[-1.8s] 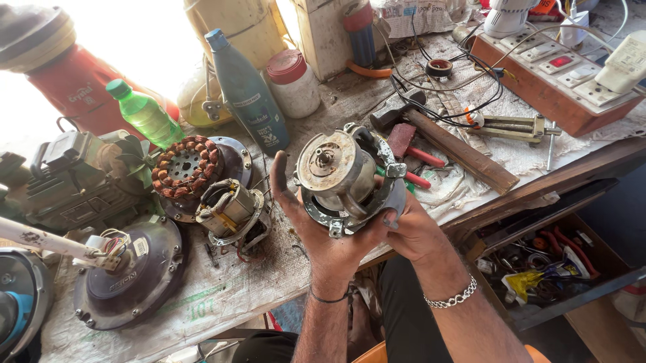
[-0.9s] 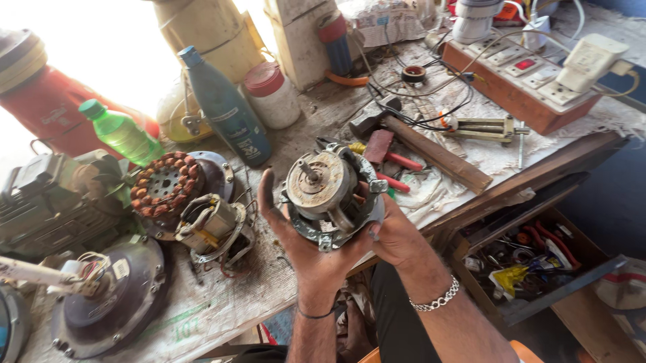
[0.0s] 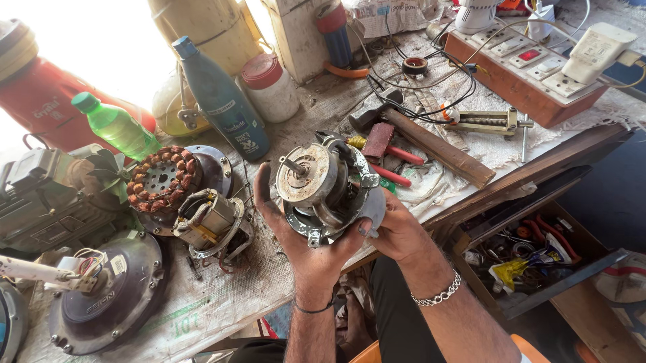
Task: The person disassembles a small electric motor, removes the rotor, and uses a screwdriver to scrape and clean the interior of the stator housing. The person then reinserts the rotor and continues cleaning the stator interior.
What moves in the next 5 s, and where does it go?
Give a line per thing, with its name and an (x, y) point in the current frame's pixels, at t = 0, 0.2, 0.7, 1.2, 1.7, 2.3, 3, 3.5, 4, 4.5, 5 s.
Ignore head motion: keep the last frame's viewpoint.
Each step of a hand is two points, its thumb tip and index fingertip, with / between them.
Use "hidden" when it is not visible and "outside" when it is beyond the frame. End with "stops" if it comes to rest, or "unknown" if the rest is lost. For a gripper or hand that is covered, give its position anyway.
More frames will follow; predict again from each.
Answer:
metal motor housing: (325, 189) (330, 187) (327, 187) (325, 187) (325, 186) (323, 186) (324, 181) (323, 182) (322, 179) (297, 170) (267, 167)
motor rotor with shaft and fan disc: (300, 171) (307, 170) (308, 169) (306, 169) (305, 168) (304, 169) (304, 164) (304, 165) (286, 160) (326, 168) (376, 177)
left hand: (368, 218)/(262, 168) (368, 217)/(267, 165) (365, 219)/(268, 167) (363, 220)/(267, 168) (365, 221)/(267, 168) (365, 219)/(268, 168) (365, 217)/(268, 170) (363, 219)/(268, 167) (361, 211)/(267, 167) (287, 199)/(260, 159) (210, 185)/(251, 149)
right hand: (368, 212)/(345, 185) (373, 218)/(342, 181) (375, 221)/(338, 179) (372, 221)/(336, 181) (374, 220)/(342, 182) (375, 219)/(343, 181) (368, 209)/(339, 175) (371, 216)/(346, 179) (359, 204)/(348, 176) (323, 198)/(323, 175) (408, 192)/(409, 168)

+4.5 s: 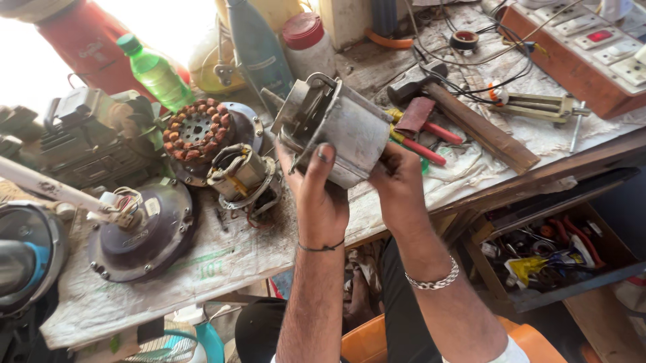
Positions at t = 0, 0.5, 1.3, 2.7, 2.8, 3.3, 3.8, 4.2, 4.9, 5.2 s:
metal motor housing: (331, 129) (300, 124) (318, 152) (333, 171) (331, 172) (330, 175) (330, 176) (323, 176) (321, 172) (319, 168)
motor rotor with shaft and fan disc: (359, 128) (411, 143) (369, 106) (353, 117) (347, 118) (336, 129) (303, 130) stops
small yellow screwdriver: hidden (351, 151) (351, 151) (351, 151) (351, 151) (351, 151) (349, 123) (349, 127) (344, 107) (346, 132)
left hand: (322, 153)/(294, 115) (245, 133)/(285, 105) (344, 174)/(276, 131) (365, 202)/(279, 144) (363, 205)/(283, 145) (360, 201)/(305, 150) (362, 203)/(306, 153) (346, 194)/(301, 154) (342, 190)/(299, 149) (340, 183)/(296, 146)
right hand: (354, 160)/(355, 139) (445, 162)/(448, 138) (369, 122)/(387, 98) (357, 129)/(371, 113) (350, 134)/(365, 113) (346, 150)/(360, 129) (360, 130)/(366, 118) (367, 141)/(368, 126) (376, 100)/(382, 91) (365, 136)/(391, 115)

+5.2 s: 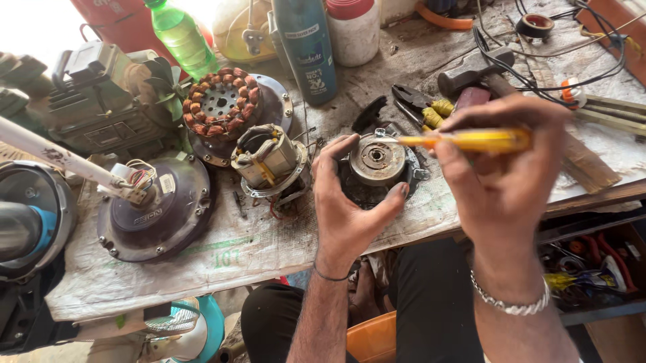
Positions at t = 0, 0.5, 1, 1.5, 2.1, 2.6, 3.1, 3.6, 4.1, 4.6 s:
small yellow screwdriver: (464, 141) (447, 171) (452, 168) (462, 178) (426, 176) (438, 183) (423, 196) (482, 162) (435, 172) (442, 155)
left hand: (400, 188)/(353, 138) (406, 174)/(357, 141) (404, 176)/(355, 145) (405, 178)/(357, 146) (409, 180)/(357, 147) (405, 181)/(362, 139) (405, 185)/(359, 143) (400, 181)/(360, 144) stops
right hand: (451, 140)/(498, 119) (432, 178)/(478, 170) (442, 162)/(483, 153) (434, 153)/(475, 145) (419, 169)/(451, 157) (430, 193)/(474, 174) (398, 186)/(433, 175) (470, 171)/(509, 161) (428, 176)/(470, 167) (424, 148)/(464, 129)

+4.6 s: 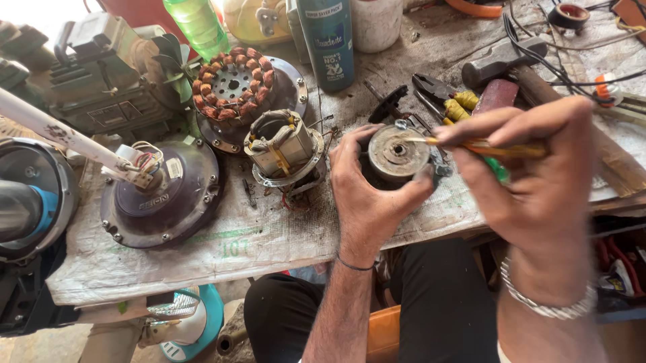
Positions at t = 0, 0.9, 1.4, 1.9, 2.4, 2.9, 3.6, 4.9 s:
metal motor housing: (398, 157) (398, 157) (400, 156) (397, 156) (396, 155) (397, 158) (390, 176) (397, 193)
motor rotor with shaft and fan disc: (398, 109) (398, 109) (398, 109) (398, 109) (398, 109) (398, 109) (398, 109) (375, 82)
small yellow screwdriver: (478, 146) (525, 113) (453, 190) (459, 204) (449, 185) (527, 136) (554, 131) (393, 72)
left hand: (425, 174)/(381, 133) (427, 173)/(384, 132) (428, 173)/(383, 130) (427, 173)/(382, 128) (428, 174)/(381, 129) (426, 172)/(378, 130) (422, 196)/(435, 132) (430, 219)/(400, 150)
right hand: (457, 139)/(507, 118) (516, 121)/(558, 114) (428, 193)/(452, 166) (431, 207)/(417, 187) (428, 191)/(418, 171) (497, 122)/(501, 110) (531, 114)/(538, 100) (400, 77)/(376, 66)

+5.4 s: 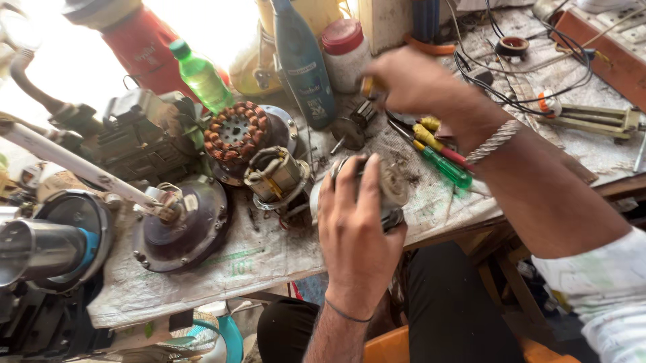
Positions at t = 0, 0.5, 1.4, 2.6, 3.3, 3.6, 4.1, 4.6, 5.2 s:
metal motor housing: (358, 196) (360, 172) (374, 181) (368, 178) (371, 180) (368, 180) (370, 180) (370, 179) (340, 148)
small yellow screwdriver: (369, 87) (435, 111) (417, 156) stops
green-handled screwdriver: (434, 158) (434, 158) (458, 134) (460, 130) (435, 145) (469, 133) (440, 146) (522, 95) (492, 162)
left hand: (399, 223)/(371, 160) (377, 196)/(389, 140) (408, 208)/(349, 151) (404, 203)/(315, 154) (397, 210)/(317, 150) (398, 207)/(321, 156) (398, 210)/(324, 157) (404, 204)/(317, 164) (341, 171)/(346, 114)
right hand: (379, 107)/(366, 85) (437, 126)/(443, 100) (469, 139)/(475, 125) (430, 154)/(413, 143) (457, 150)/(441, 134) (471, 145)/(456, 127) (471, 144)/(459, 129) (536, 119)/(530, 111) (462, 186)/(450, 198)

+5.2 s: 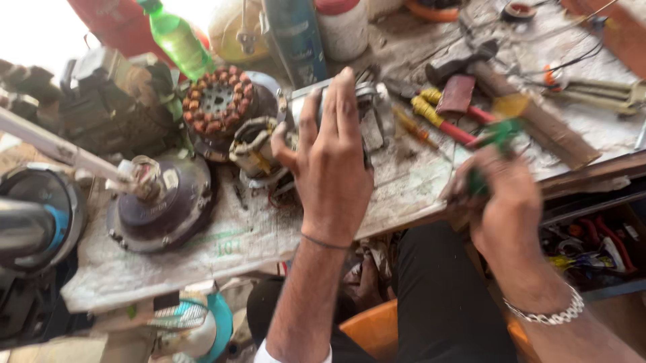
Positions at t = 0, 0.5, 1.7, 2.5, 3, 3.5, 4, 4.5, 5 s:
metal motor housing: (336, 119) (339, 119) (329, 114) (327, 111) (329, 106) (336, 105) (336, 103) (335, 103) (331, 97)
green-handled screwdriver: (500, 136) (496, 126) (489, 165) (416, 169) (454, 190) (419, 192) (387, 193) (401, 169) (470, 170)
left hand: (336, 146)/(344, 78) (332, 145)/(344, 76) (339, 151)/(334, 84) (326, 151)/(334, 90) (329, 138)/(339, 88) (328, 130)/(344, 79) (325, 130)/(345, 76) (333, 120)/(348, 76) (318, 123)/(347, 74)
right hand: (470, 162)/(454, 176) (473, 161)/(460, 155) (427, 185)/(414, 197) (405, 195)/(393, 195) (414, 206)/(399, 213) (427, 201)/(414, 199) (389, 218)/(383, 223) (414, 196)/(399, 204) (412, 182)/(400, 183)

